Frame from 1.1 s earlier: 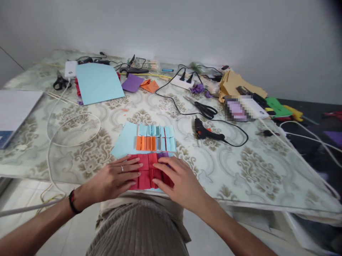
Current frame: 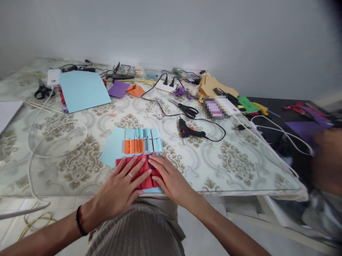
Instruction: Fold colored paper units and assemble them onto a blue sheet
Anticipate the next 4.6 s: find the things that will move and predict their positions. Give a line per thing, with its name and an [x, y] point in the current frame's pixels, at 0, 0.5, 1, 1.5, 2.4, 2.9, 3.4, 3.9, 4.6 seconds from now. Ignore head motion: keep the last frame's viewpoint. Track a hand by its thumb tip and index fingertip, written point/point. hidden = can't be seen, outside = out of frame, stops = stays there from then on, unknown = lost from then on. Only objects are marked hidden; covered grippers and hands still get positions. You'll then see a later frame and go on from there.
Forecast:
left hand: [140, 186]/[151, 169] [140, 187]/[153, 171] [140, 185]/[154, 173] [141, 187]/[154, 172] [142, 188]/[154, 174] [145, 200]/[154, 174] [144, 198]/[152, 177] [140, 194]/[152, 179] [130, 191]/[153, 179]
right hand: [152, 176]/[146, 160] [158, 174]/[156, 163] [157, 174]/[154, 161] [157, 161]/[154, 157] [150, 163]/[145, 161] [155, 190]/[148, 168] [152, 196]/[149, 170] [154, 193]/[149, 172] [160, 184]/[150, 170]

